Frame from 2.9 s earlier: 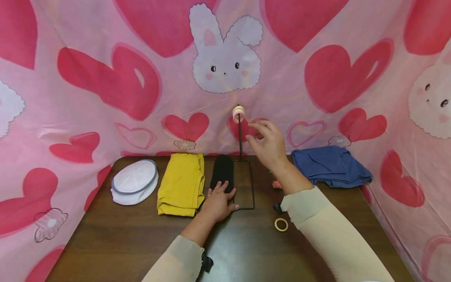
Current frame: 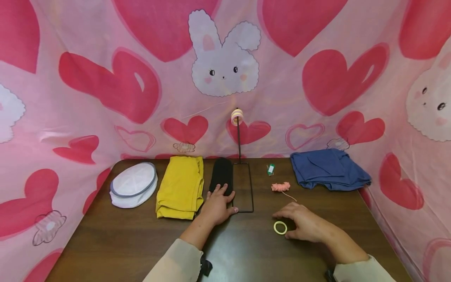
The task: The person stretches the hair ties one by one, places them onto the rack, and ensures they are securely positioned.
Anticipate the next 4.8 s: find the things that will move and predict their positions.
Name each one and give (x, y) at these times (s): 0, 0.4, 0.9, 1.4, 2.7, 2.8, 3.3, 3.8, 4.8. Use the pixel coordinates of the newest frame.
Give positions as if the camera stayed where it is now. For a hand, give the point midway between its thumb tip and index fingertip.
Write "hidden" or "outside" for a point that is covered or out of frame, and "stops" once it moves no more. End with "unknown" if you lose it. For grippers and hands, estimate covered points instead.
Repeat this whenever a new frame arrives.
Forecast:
pale yellow hair tie: (280, 228) (279, 227) (273, 222) (267, 216) (256, 189) (256, 184) (251, 170) (247, 159) (245, 151)
right hand: (280, 228) (279, 227) (273, 222) (268, 216) (258, 190) (258, 185) (255, 171) (250, 159) (248, 151)

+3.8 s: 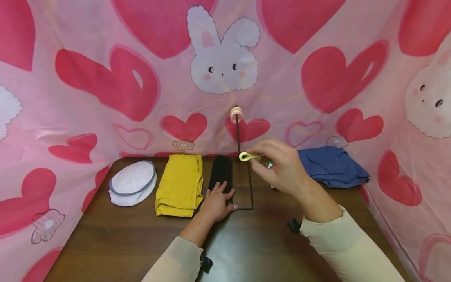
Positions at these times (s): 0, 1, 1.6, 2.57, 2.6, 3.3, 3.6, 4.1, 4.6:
pale yellow hair tie: (246, 157) (244, 148) (240, 133) (237, 120) stops
right hand: (249, 157) (247, 149) (243, 138) (240, 123) (240, 123) (255, 147) (262, 162) (274, 185) (285, 205)

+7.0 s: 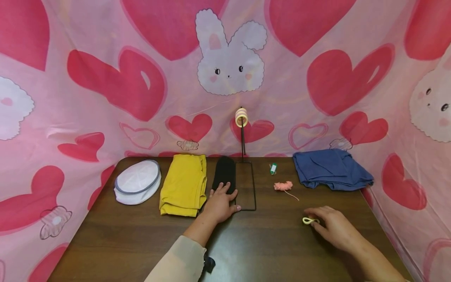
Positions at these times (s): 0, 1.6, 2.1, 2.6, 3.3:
pale yellow hair tie: (309, 221) (269, 190) (259, 176) (254, 160) (249, 155)
right hand: (310, 220) (271, 190) (260, 175) (256, 160) (250, 155)

